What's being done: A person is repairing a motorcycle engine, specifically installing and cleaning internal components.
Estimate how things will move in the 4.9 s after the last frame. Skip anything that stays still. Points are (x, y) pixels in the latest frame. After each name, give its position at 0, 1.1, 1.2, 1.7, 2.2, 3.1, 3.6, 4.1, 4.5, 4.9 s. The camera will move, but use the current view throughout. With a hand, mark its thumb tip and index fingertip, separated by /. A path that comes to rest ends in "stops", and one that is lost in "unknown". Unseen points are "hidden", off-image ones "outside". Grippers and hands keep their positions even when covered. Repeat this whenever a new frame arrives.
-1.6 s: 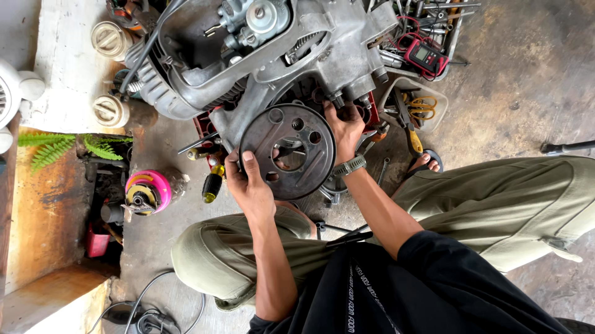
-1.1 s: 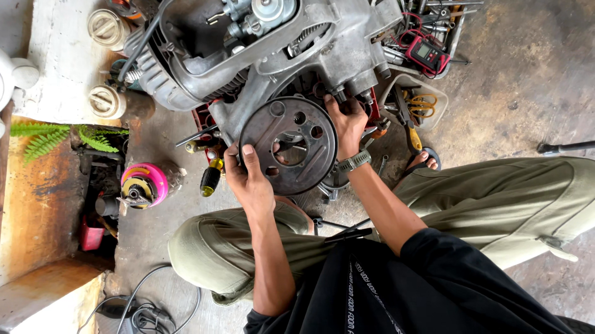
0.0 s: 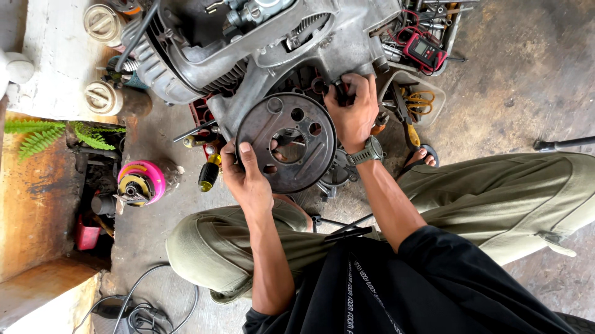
round dark metal plate with holes: (285, 143) (281, 141) (281, 140) (282, 141) (286, 143) (283, 148) (275, 141) (268, 137) (270, 138) (275, 138)
left hand: (241, 145)/(250, 138) (237, 147)/(246, 136) (237, 146)/(245, 135) (238, 146)/(246, 137) (244, 145)/(251, 138) (238, 152)/(246, 143) (232, 145)/(237, 138) (225, 144)/(230, 138) (225, 144)/(232, 139) (229, 144)/(236, 138)
right hand: (330, 88)/(345, 80) (332, 96)/(339, 97) (334, 93)/(338, 94) (330, 89)/(333, 92) (331, 92)/(334, 92) (329, 93)/(332, 87) (327, 101)/(334, 95) (326, 87)/(333, 89) stops

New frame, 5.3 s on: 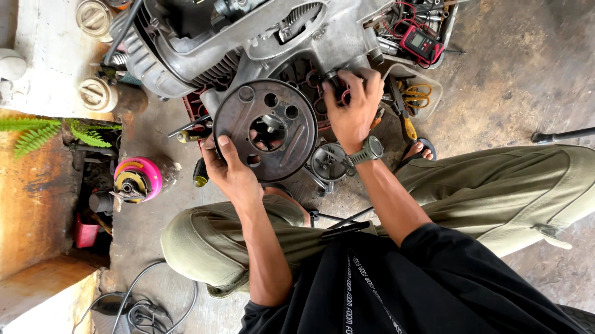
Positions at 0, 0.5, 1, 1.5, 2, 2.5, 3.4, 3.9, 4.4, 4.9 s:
round dark metal plate with holes: (265, 131) (264, 129) (263, 131) (263, 130) (265, 126) (263, 128) (299, 132) (332, 152) (333, 135) (327, 123)
left hand: (218, 137)/(226, 130) (217, 136)/(225, 127) (217, 138)/(224, 132) (217, 137)/(225, 131) (218, 132)/(226, 127) (216, 136)/(222, 132) (256, 133)/(260, 131) (293, 139)/(297, 135) (294, 129)/(296, 127) (286, 120)/(290, 120)
right hand: (325, 81)/(338, 75) (324, 76)/(335, 70) (326, 79)/(332, 81) (324, 76)/(331, 78) (325, 77)/(330, 79) (324, 83)/(332, 83) (339, 122)/(340, 111) (343, 124)/(341, 122) (396, 79)/(393, 76) (378, 64)/(384, 56)

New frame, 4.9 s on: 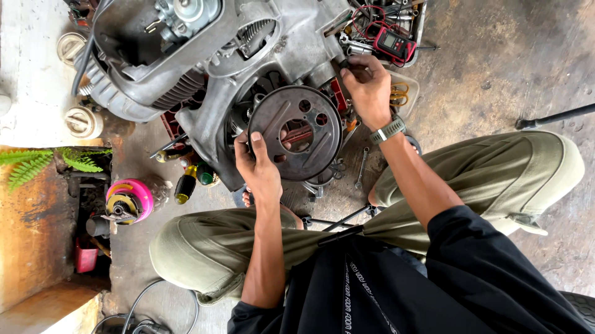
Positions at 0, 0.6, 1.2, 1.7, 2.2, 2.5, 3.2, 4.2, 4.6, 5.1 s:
round dark metal plate with holes: (295, 133) (285, 116) (285, 113) (286, 118) (284, 121) (284, 125) (283, 128) stops
left hand: (254, 134)/(259, 134) (246, 116)/(251, 114) (245, 115)/(251, 113) (244, 120)/(250, 120) (242, 124)/(249, 121) (244, 127)/(249, 125) (242, 131)/(247, 129) stops
right hand: (343, 71)/(348, 63) (340, 63)/(349, 62) (338, 51)/(344, 52) (335, 58)/(338, 54) (343, 56)/(348, 54) (342, 57)/(347, 56) (339, 61)/(347, 63) (344, 52)/(344, 54) (345, 52)/(345, 56) (343, 72)/(348, 80)

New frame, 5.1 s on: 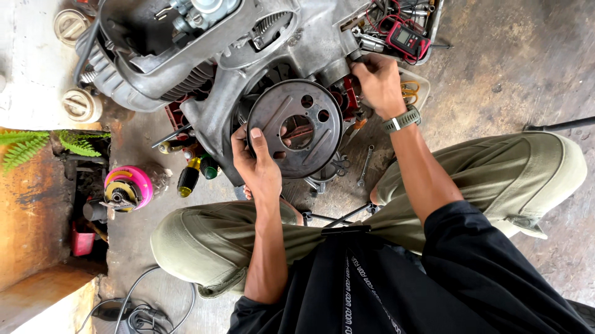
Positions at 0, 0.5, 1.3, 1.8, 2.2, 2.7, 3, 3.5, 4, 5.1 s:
round dark metal plate with holes: (295, 129) (295, 132) (281, 147) (280, 149) (291, 150) stops
left hand: (254, 130)/(259, 127) (254, 133)/(257, 130) (240, 153)/(242, 148) (239, 154)/(242, 149) (251, 152)/(254, 145) stops
right hand: (356, 68)/(360, 77) (358, 64)/(375, 77) (358, 57)/(381, 76) (359, 58)/(364, 62) (378, 54)/(376, 58) (340, 84)/(360, 102) (339, 89)/(346, 95) (338, 88)/(346, 93) (337, 85)/(350, 82) (341, 85)/(350, 103)

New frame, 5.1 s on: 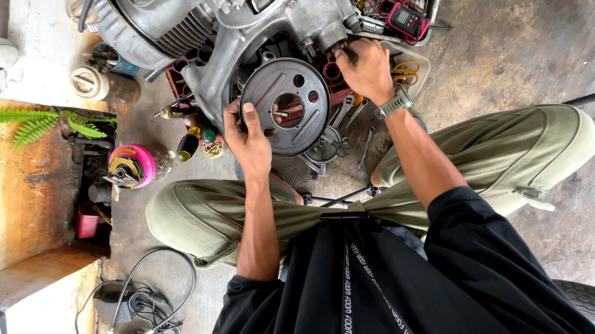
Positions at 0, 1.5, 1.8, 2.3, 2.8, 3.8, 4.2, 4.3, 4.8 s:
round dark metal plate with holes: (285, 107) (323, 112) (305, 129) (316, 141) (316, 140) (300, 159) (311, 152) (313, 153) (317, 142)
left hand: (247, 106)/(250, 103) (280, 115)/(284, 107) (279, 123)/(281, 120) (297, 131)/(295, 131) (293, 132)/(293, 132) (284, 147)/(283, 150) (295, 142)/(294, 143) (296, 141)/(294, 143) (297, 128)/(292, 128)
right hand: (339, 50)/(348, 69) (370, 90)/(374, 85) (359, 123)/(358, 123) (354, 132)/(348, 122) (351, 123)/(344, 119) (350, 119)/(348, 116) (345, 124)/(346, 122) stops

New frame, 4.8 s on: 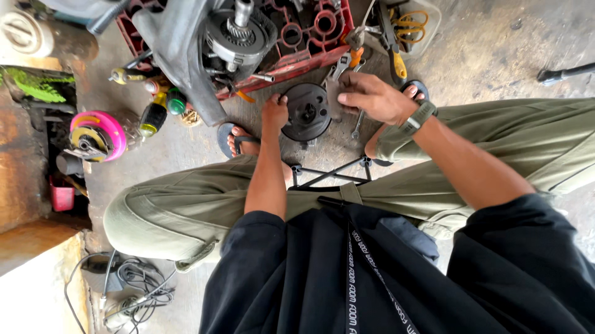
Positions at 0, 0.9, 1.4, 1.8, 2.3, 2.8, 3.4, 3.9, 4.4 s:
grey-brown piece of sandpaper: (335, 96) (337, 80) (343, 69) (336, 70) (382, 24) (344, 13) (340, 45) (339, 24) (338, 20)
left hand: (284, 95)/(278, 94) (284, 103)/(277, 95) (290, 99)/(288, 94) (288, 98)/(283, 97) (295, 91)/(291, 101) (339, 9)/(333, 2) (328, 47)/(332, 39) (324, 22)/(329, 21) (321, 9)/(326, 17)
right hand: (339, 98)/(338, 96) (336, 88)/(335, 83) (345, 78)/(350, 68) (337, 83)/(338, 64) (396, 20)/(379, 12) (343, 7)/outside (355, 42)/(347, 36) (346, 15)/(349, 11) outside/(348, 6)

